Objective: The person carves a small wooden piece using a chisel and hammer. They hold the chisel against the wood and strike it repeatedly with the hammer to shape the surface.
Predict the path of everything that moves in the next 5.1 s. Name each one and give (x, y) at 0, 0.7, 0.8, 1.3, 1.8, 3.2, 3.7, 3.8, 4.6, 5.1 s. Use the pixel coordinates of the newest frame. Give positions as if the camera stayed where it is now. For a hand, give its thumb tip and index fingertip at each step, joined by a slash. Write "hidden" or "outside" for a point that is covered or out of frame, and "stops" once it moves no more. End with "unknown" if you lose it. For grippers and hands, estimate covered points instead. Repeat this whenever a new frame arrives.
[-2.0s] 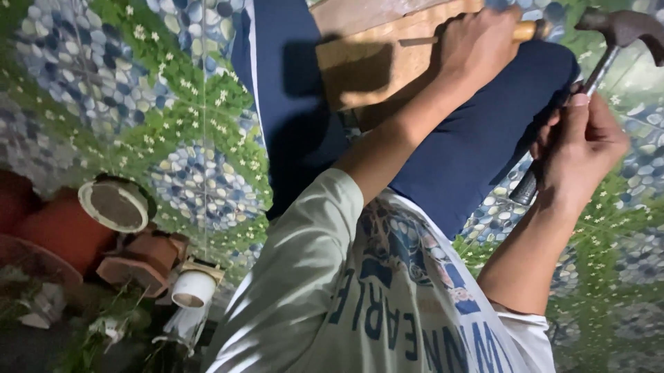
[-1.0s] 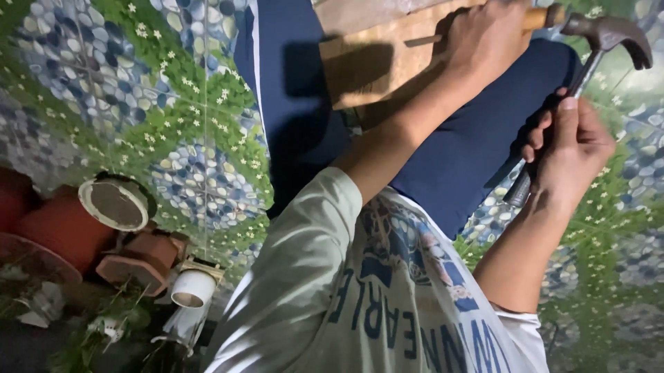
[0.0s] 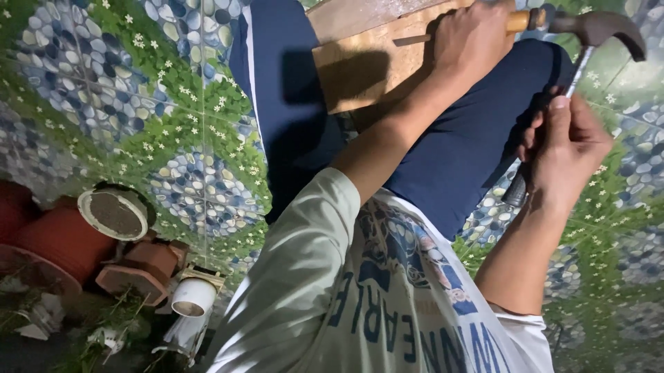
left hand: (512, 31)/(502, 15) (506, 25)/(499, 7) (513, 22)/(508, 2) (523, 23)/(517, 6) (516, 27)/(505, 12) (511, 28)/(497, 10) (518, 29)/(512, 15) (517, 31)/(513, 13) (508, 32)/(500, 20) (499, 32)/(487, 17)
right hand: (560, 94)/(541, 113) (551, 93)/(535, 96) (553, 93)/(537, 94) (561, 92)/(543, 92) (563, 94)/(546, 95) (553, 90)/(536, 99) (565, 95)/(547, 94) (564, 96)/(545, 96) (557, 94)/(540, 123) (552, 94)/(535, 109)

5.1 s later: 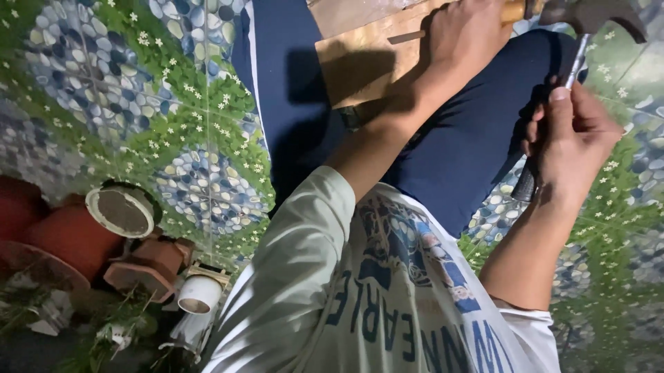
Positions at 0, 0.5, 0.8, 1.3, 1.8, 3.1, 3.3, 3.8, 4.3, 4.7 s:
metal claw hammer: (570, 80) (565, 78) (561, 76) (572, 82) (569, 86) (583, 77) (572, 76) (567, 74) (559, 77) (564, 81)
left hand: (506, 23)/(494, 7) (503, 21)/(487, 5) (502, 19)/outside (524, 19)/outside (517, 19)/(503, 3) (512, 25)/(498, 3) (509, 20)/(496, 0) (505, 20)/(489, 3) (498, 20)/(480, 9) (502, 21)/outside
right hand: (561, 85)/(544, 101) (556, 81)/(539, 87) (552, 78)/(535, 89) (565, 88)/(547, 89) (559, 88)/(541, 106) (570, 77)/(549, 108) (562, 77)/(546, 102) (560, 76)/(544, 102) (550, 80)/(534, 86) (556, 85)/(538, 93)

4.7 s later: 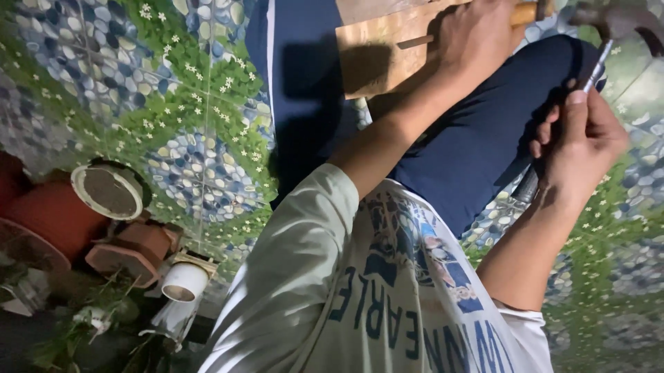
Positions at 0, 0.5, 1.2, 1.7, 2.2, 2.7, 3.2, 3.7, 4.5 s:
wooden-handled chisel: (476, 25) (494, 21) (486, 20) (482, 17) (477, 22) (477, 23) (476, 21) (503, 40) (502, 55)
metal claw hammer: (586, 86) (589, 92) (583, 83) (576, 76) (571, 77) (574, 75) (571, 78) (579, 105) (578, 131)
left hand: (521, 24)/outside (541, 20)/outside (532, 17)/(525, 5) (526, 15)/outside (518, 17)/(510, 4) (517, 20)/(508, 7) (516, 19)/(507, 2) (546, 43)/(552, 17) (539, 59)/(544, 38)
right hand: (577, 89)/(558, 96) (580, 99)/(559, 103) (575, 83)/(554, 117) (571, 76)/(550, 108) (565, 78)/(544, 109) (568, 75)/(549, 105) (561, 79)/(544, 98) (572, 110)/(554, 131) (573, 140)/(554, 143)

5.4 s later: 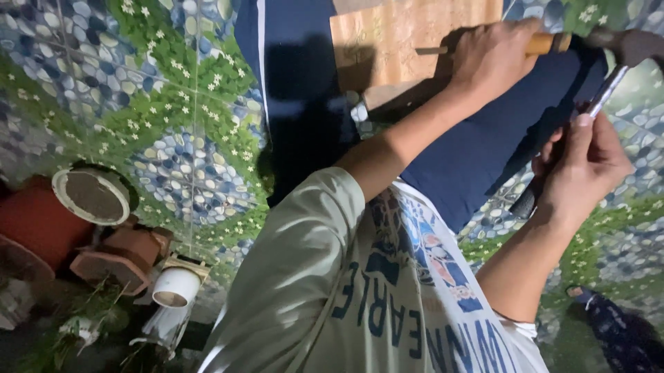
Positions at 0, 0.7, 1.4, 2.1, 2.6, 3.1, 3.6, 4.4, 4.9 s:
wooden-handled chisel: (498, 46) (486, 60) (498, 64) (499, 59) (495, 61) stops
metal claw hammer: (592, 110) (584, 131) (584, 139) (589, 139) (587, 141) (576, 135) (577, 135) (585, 140) (584, 143)
left hand: (532, 53)/(536, 27) (521, 66)/(529, 48) (535, 76)/(548, 47) (531, 71)/(543, 49) (529, 74)/(538, 50) (528, 69)/(531, 52) (528, 66)/(535, 48) (529, 68)/(533, 54) (527, 72)/(530, 60)
right hand: (585, 115)/(561, 133) (576, 133)/(558, 136) (578, 144)/(563, 139) (581, 144)/(567, 136) (580, 144)/(565, 136) (572, 139)/(559, 130) (571, 137)/(558, 132) (577, 142)/(569, 131) (578, 142)/(567, 138)

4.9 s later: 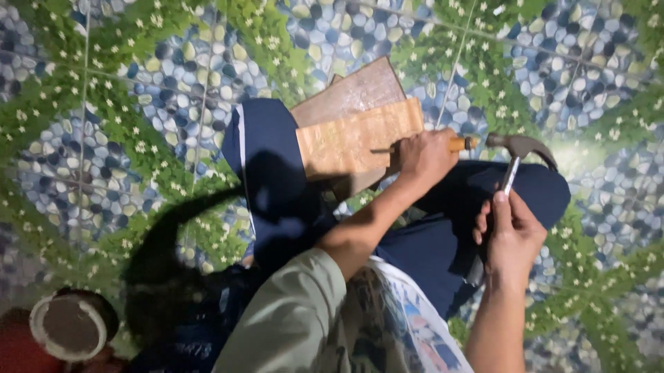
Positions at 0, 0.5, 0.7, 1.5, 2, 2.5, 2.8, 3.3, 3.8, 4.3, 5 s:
wooden-handled chisel: (425, 147) (426, 149) (430, 146) (434, 158) (442, 163) stops
metal claw hammer: (505, 192) (502, 190) (501, 186) (501, 199) (507, 196) (509, 196) (507, 197) (504, 208) (501, 215) (511, 222) (506, 219)
left hand: (453, 151)/(452, 142) (454, 155)/(454, 146) (456, 149)/(458, 141) (462, 162)/(467, 153) (469, 163)/(473, 161) (462, 166)/(467, 158) (465, 164)/(469, 157) (466, 169)/(467, 159) (469, 170)/(470, 155) (466, 161)/(470, 153) (464, 159)/(469, 151)
right hand: (500, 191)/(491, 190) (497, 193)/(489, 184) (498, 190)/(491, 180) (500, 204)/(495, 190) (505, 200)/(500, 186) (508, 201)/(504, 187) (508, 202)/(503, 187) (499, 212)/(493, 199) (496, 219)/(491, 210) (503, 225)/(495, 220) (500, 219)/(488, 224)

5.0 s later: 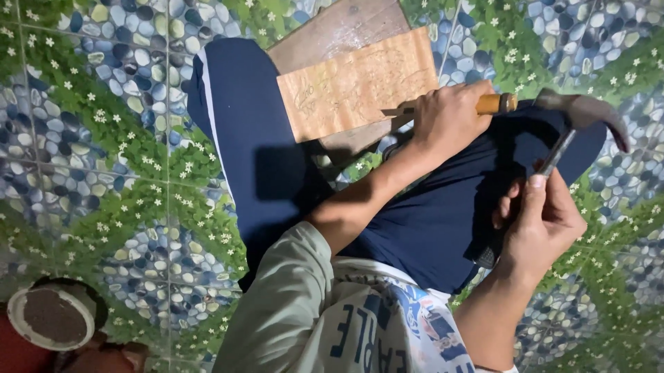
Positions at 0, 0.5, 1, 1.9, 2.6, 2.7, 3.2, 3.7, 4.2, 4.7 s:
metal claw hammer: (544, 171) (537, 167) (536, 166) (533, 166) (539, 162) (532, 160) (533, 161) (531, 159) (528, 160) (530, 165)
right hand: (536, 172)/(518, 179) (530, 170)/(516, 166) (532, 167)/(516, 176) (528, 163)/(513, 175) (531, 163)/(514, 181) (527, 163)/(511, 179) stops

